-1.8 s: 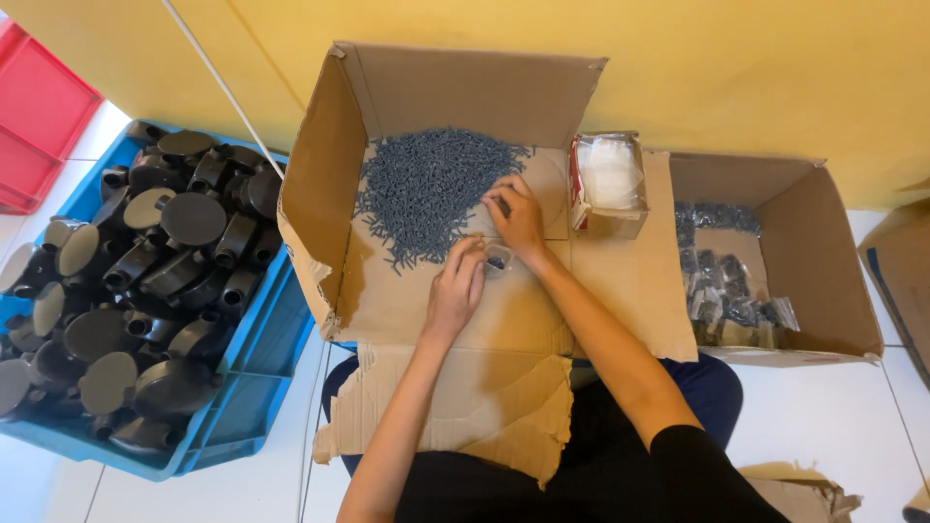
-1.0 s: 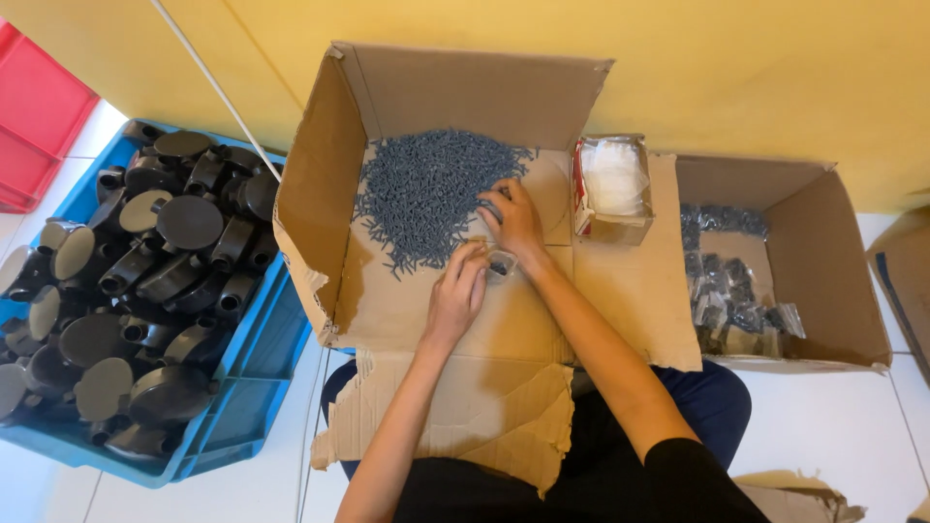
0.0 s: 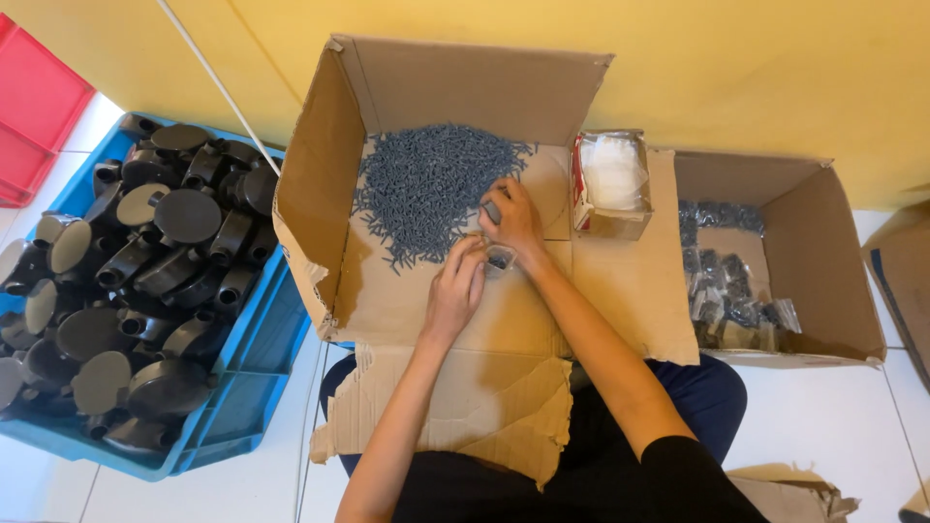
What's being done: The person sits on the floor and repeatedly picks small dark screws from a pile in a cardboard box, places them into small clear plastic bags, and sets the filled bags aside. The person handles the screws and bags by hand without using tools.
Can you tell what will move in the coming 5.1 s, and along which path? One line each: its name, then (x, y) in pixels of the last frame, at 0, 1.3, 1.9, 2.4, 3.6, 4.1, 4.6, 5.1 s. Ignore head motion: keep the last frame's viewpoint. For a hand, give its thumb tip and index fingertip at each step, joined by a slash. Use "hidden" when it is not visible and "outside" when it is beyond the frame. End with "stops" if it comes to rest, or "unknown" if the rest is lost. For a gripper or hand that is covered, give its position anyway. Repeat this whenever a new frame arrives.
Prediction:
right hand: (482, 210)/(484, 204) (487, 210)/(489, 203) (484, 216)/(489, 210) (481, 216)/(489, 210) (482, 201)/(480, 196) (508, 258)/(506, 244) (503, 261)/(505, 257) (495, 205)/(490, 197)

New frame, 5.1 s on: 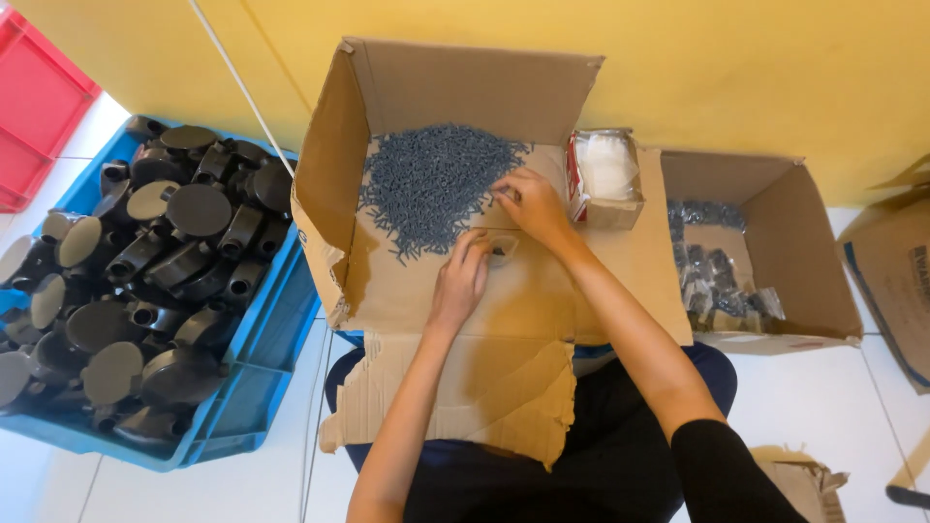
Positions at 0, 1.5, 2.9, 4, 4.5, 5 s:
small clear plastic bag of screws: (498, 248) (501, 253) (502, 252) (499, 255) (501, 262) (504, 266)
left hand: (483, 256)/(492, 249) (486, 255)/(494, 250) (490, 259)/(499, 258) (483, 255)/(491, 251) (492, 252)/(482, 256) (500, 264)/(492, 266)
right hand: (497, 198)/(492, 190) (511, 252)/(509, 246) (509, 256)/(501, 264) (513, 276)/(507, 263) (516, 262)/(518, 262) (513, 278)/(509, 265)

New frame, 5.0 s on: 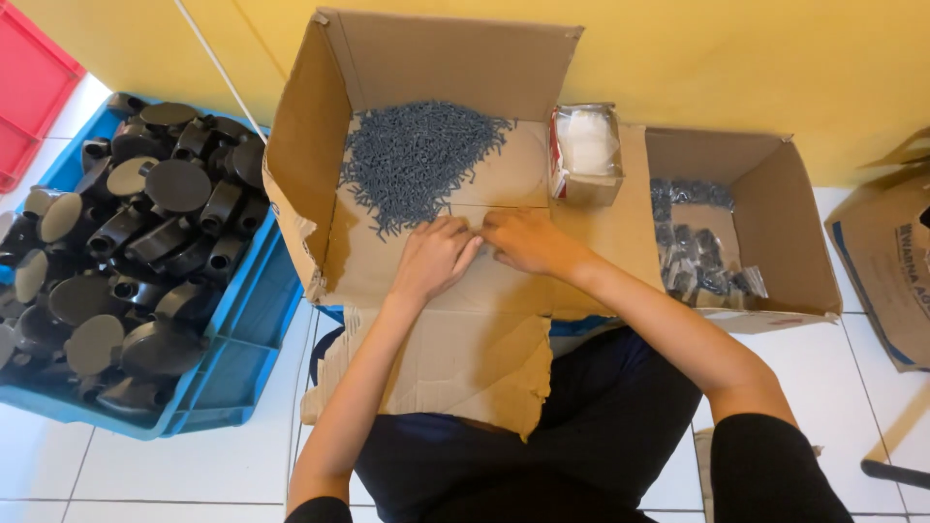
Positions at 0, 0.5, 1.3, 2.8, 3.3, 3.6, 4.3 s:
left hand: (478, 241)/(471, 243) (480, 226)/(469, 235) (466, 253)/(468, 245) (476, 241)/(467, 240) (473, 256)/(469, 252) (471, 246)/(468, 243) (465, 254)/(469, 251)
right hand: (493, 256)/(490, 243) (495, 249)/(495, 238) (494, 248)/(494, 246) (505, 242)/(508, 246) (503, 257)/(506, 260) (504, 246)/(512, 251) (503, 246)/(510, 246)

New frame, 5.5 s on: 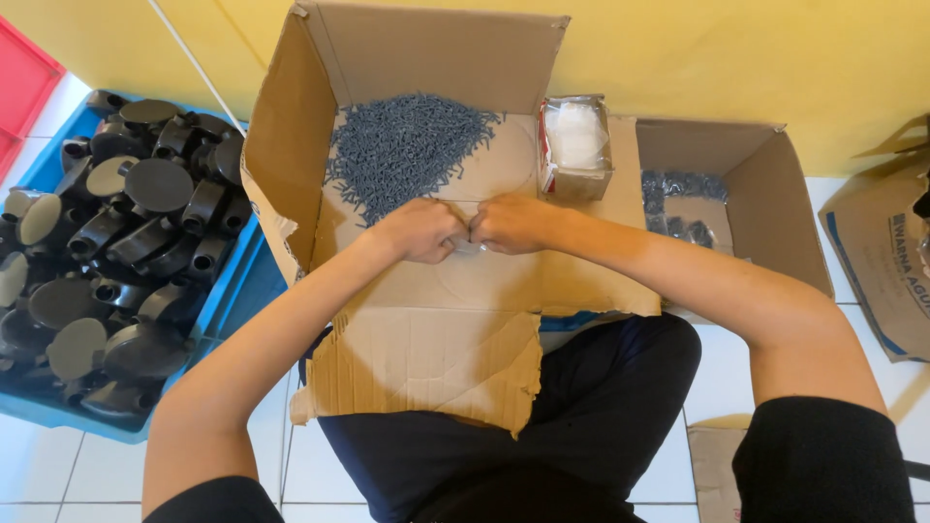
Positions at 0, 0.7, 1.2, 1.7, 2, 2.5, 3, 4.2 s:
right hand: (485, 246)/(490, 245) (492, 206)/(480, 203) (466, 183)/(464, 180) (467, 188)/(464, 183) (471, 189)/(470, 189) (493, 220)/(490, 214) (476, 231)/(468, 227) (456, 175)/(455, 171)

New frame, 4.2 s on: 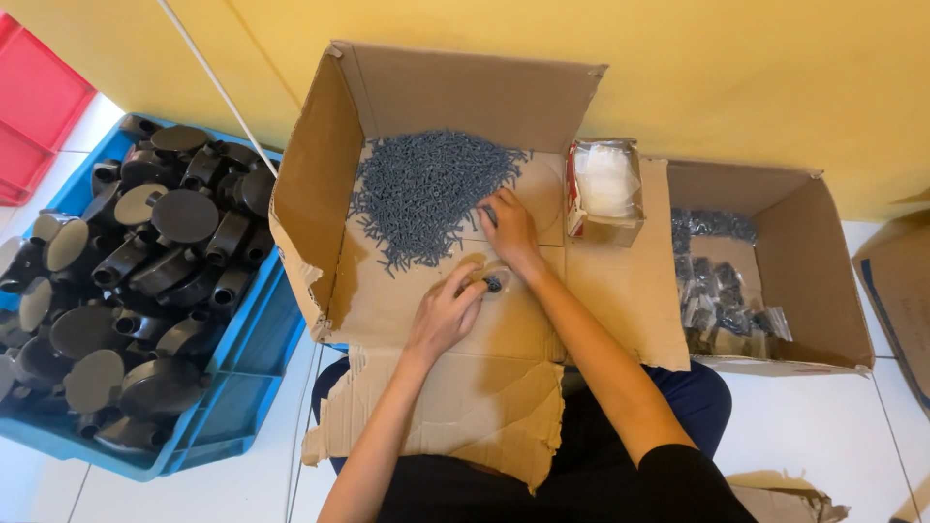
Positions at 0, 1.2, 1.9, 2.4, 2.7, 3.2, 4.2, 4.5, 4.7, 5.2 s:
left hand: (478, 291)/(484, 291) (476, 293)/(481, 292) (476, 292)/(482, 291) (474, 289)/(482, 288) (472, 289)/(481, 285) (471, 278)/(479, 272) (484, 283)/(492, 278) stops
right hand: (480, 212)/(480, 208) (510, 279)/(509, 276) (497, 288)/(490, 277) (516, 260)/(510, 254) (487, 213)/(482, 203) (485, 209)/(482, 205) (512, 280)/(509, 273) (503, 285)/(498, 276) (501, 287)/(496, 279) (495, 229)/(486, 218)

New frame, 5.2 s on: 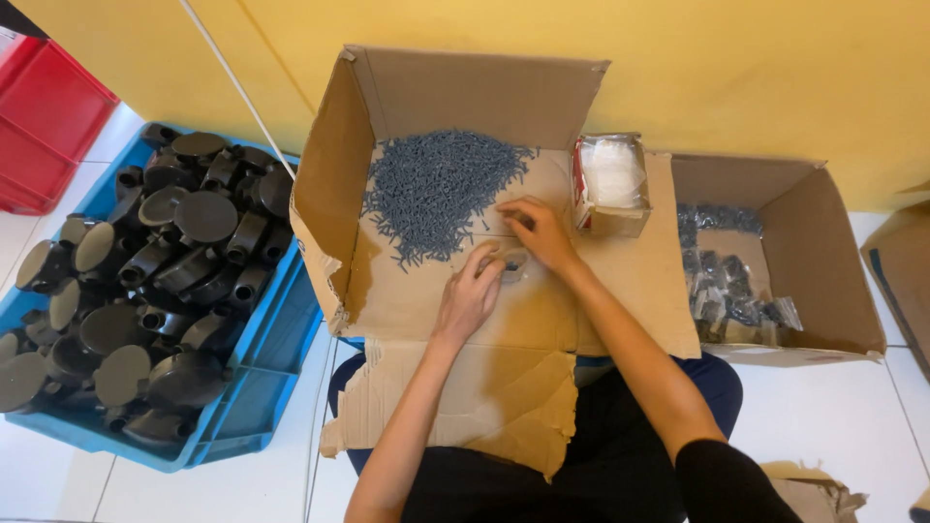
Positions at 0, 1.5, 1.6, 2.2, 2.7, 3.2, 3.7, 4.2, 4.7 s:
right hand: (506, 221)/(496, 210) (518, 261)/(516, 254) (516, 264)/(513, 258) (506, 211)/(500, 201) (488, 211)/(488, 204) (530, 220)/(530, 214) (550, 245)/(558, 244) (518, 253)/(516, 239) (508, 264)/(504, 263)

